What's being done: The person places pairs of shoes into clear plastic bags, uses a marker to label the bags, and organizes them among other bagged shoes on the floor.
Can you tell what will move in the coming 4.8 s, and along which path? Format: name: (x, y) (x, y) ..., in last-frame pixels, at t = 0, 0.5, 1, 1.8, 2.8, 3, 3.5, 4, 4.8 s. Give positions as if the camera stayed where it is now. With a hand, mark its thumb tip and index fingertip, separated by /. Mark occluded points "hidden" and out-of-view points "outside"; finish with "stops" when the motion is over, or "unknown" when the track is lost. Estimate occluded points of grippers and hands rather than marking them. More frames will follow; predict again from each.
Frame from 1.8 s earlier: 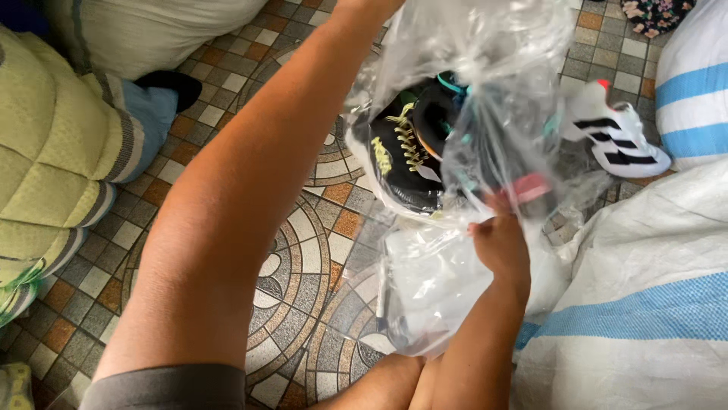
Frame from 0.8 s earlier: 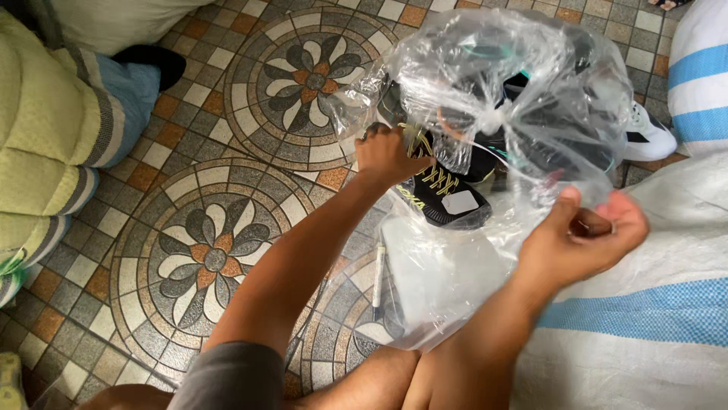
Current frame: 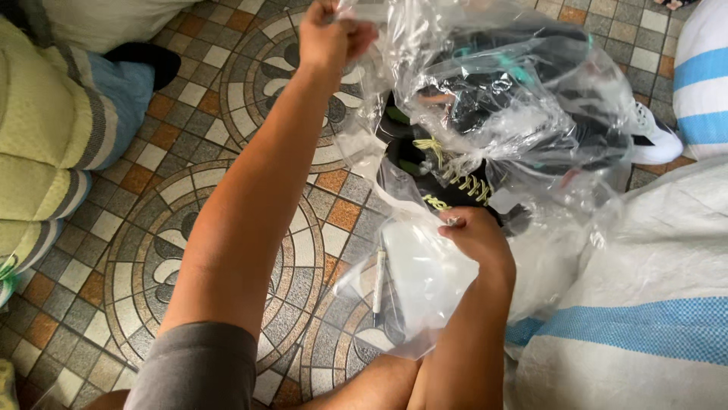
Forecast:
large crumpled clear plastic bag: (500, 108) (529, 99) (571, 90) (561, 83) (539, 60) (536, 67) (521, 90) (521, 90) (496, 84)
pair of black sneakers with teal and orange accents: (523, 102) (523, 102) (523, 102) (556, 65) (587, 93) (552, 180) (258, 230) (226, 273) (213, 277)
pair of black sneakers with yellow laces: (446, 171) (446, 171) (446, 171) (446, 171) (446, 171) (447, 176) (449, 187) (437, 190) (451, 180)
left hand: (352, 22)/(348, 11) (444, 151)/(456, 139) (519, 39)/(495, 32) (489, 112)/(476, 31) (500, 106)/(491, 82) (443, 143)/(431, 132) (188, 270)/(154, 259) (219, 303)/(196, 307) (237, 305)/(204, 312)
right hand: (441, 234)/(441, 222) (481, 175)/(540, 145) (513, 181)/(534, 161) (489, 191)/(499, 174) (509, 201)/(520, 187) (514, 205)/(536, 190) (483, 191)/(505, 183) (446, 189)/(454, 183) (394, 158)/(424, 118)

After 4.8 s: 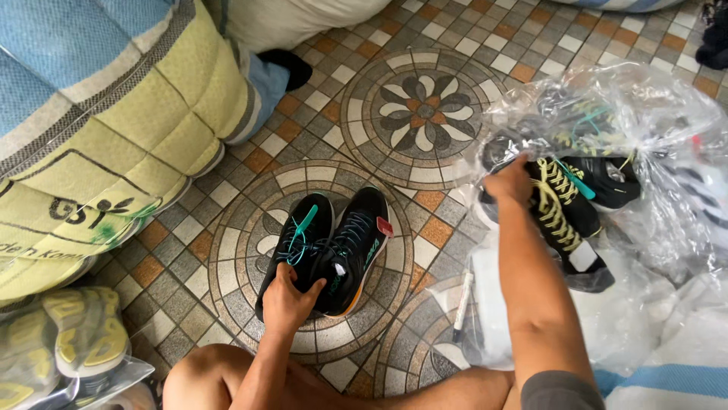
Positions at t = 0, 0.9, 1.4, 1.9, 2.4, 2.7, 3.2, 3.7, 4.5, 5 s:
large crumpled clear plastic bag: (609, 142) (623, 142) stops
pair of black sneakers with teal and orange accents: (326, 253) (335, 251) (360, 279) (362, 279) (362, 278) (361, 271) (350, 239) (348, 247) (353, 244) (357, 242)
pair of black sneakers with yellow laces: (557, 216) (639, 238) stops
left hand: (323, 287)/(294, 286) (322, 281)/(307, 273) (354, 306)/(331, 291) (351, 305)/(332, 290) (368, 304)/(331, 267) (353, 287)/(332, 262) (332, 267)/(304, 260) (333, 285)/(328, 270) (347, 282)/(333, 277) (368, 284)/(339, 271)
right hand: (491, 188)/(527, 159) (440, 271)/(442, 258) (422, 261)/(446, 247) (446, 252)/(448, 252) (413, 272)/(417, 271) (414, 268)/(418, 265) (403, 279)/(405, 276) (365, 325)/(359, 296) (363, 340)/(350, 303) (441, 322)/(453, 314)

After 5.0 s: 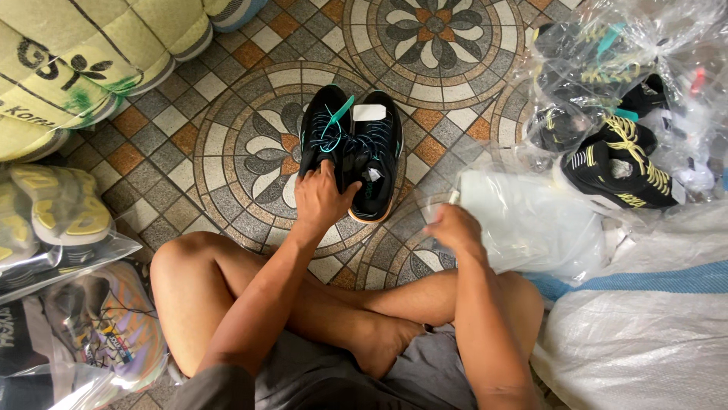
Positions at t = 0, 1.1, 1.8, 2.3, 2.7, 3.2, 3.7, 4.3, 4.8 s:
pair of black sneakers with teal and orange accents: (353, 150) (356, 144) (366, 138) stops
clear zip-top plastic bag: (489, 222) (554, 178) (543, 183) (526, 207) (401, 172) (343, 123) (333, 132) (342, 137) (348, 143)
left hand: (361, 191)/(333, 177) (385, 209)/(379, 187) (350, 222)/(358, 184) (371, 208)/(370, 182) (366, 199)/(367, 203) (268, 142)/(281, 153) (226, 141)/(242, 149) (368, 219)/(367, 219) (353, 228)/(357, 229)
right hand: (424, 236)/(435, 232) (478, 180)/(479, 177) (478, 208)/(480, 200) (517, 201)/(516, 187) (374, 217)/(365, 212) (441, 202)/(440, 198) (437, 193)/(435, 192) (377, 215)/(372, 217) (413, 190)/(414, 187)

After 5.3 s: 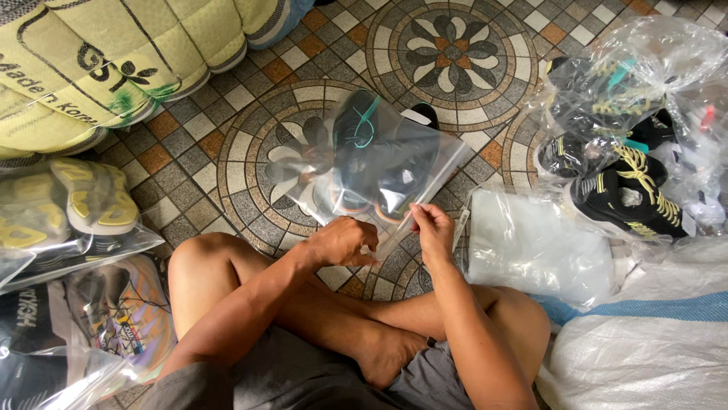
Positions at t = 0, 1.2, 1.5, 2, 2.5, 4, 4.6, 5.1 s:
clear zip-top plastic bag: (370, 169) (315, 186) (315, 185) (319, 189) (321, 191) (328, 187) (353, 167) (344, 175)
left hand: (376, 266)/(376, 257) (375, 222)/(375, 219) (378, 223)/(379, 222) (389, 230)/(383, 233) (396, 238)/(387, 236) (394, 241)/(383, 242) (387, 226)/(385, 229) (393, 229)/(387, 226)
right hand: (413, 210)/(411, 211) (372, 233)/(372, 227) (372, 233)/(378, 222) (384, 233)/(380, 224) (388, 221)/(387, 217) (395, 228)/(394, 228) (398, 225)/(395, 229) (398, 231)/(396, 243)

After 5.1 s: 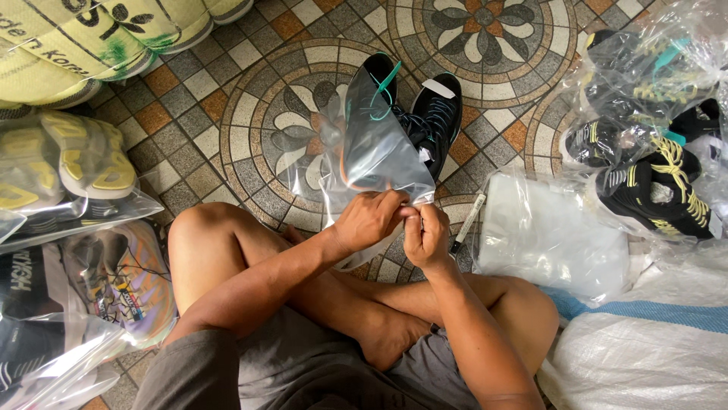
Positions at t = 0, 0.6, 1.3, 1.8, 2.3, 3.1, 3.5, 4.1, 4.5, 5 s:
clear zip-top plastic bag: (358, 150) (345, 161) (344, 164) (345, 161) (345, 162) (348, 146) (352, 139) (349, 135) stops
left hand: (408, 213)/(402, 209) (412, 215)/(407, 215) (408, 208)/(401, 213) (410, 211)/(401, 215) (401, 198)/(395, 207) (405, 196)/(398, 202) (415, 215)/(400, 212) (402, 200)/(396, 210) (403, 203)/(398, 210) (416, 209)/(407, 214)
right hand: (413, 214)/(409, 227) (423, 217)/(413, 223) (428, 208)/(421, 216) (417, 209)/(412, 210) (413, 202)/(417, 203) (406, 207)/(403, 210) (421, 207)/(412, 207) (430, 202)/(423, 204) (424, 202)/(414, 202) (418, 210)/(412, 208)

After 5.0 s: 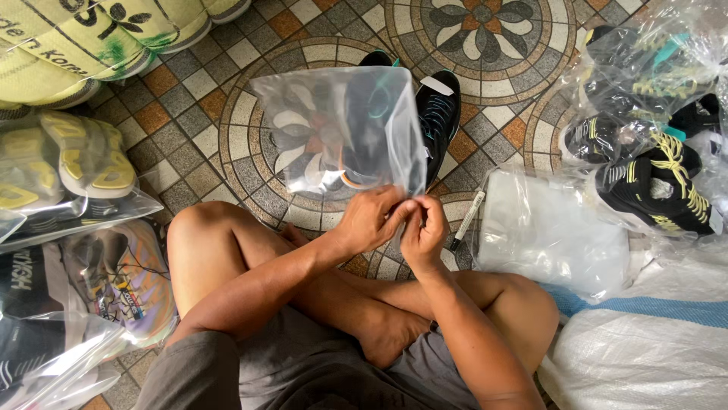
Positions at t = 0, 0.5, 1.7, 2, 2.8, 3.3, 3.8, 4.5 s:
pair of black sneakers with teal and orange accents: (402, 121) (402, 121) (402, 121) (402, 121) (402, 121) (402, 121) (402, 121) (386, 130)
clear zip-top plastic bag: (344, 131) (364, 179) (452, 4) (383, 70) (362, 123) (363, 123) (365, 125) (314, 105)
left hand: (414, 207)/(405, 212) (405, 214)/(414, 211) (464, 39)/(486, 30) (412, 161)/(420, 176) (402, 183)/(409, 202) (410, 189)/(418, 210) (350, 183)/(362, 169) (269, 121)/(265, 104)
right hand: (416, 208)/(410, 206) (415, 212)/(422, 205) (586, 65)/(569, 67) (406, 160)/(420, 159) (407, 190)/(421, 190) (411, 192)/(423, 185) (436, 182)/(437, 174) (354, 194)/(371, 168)

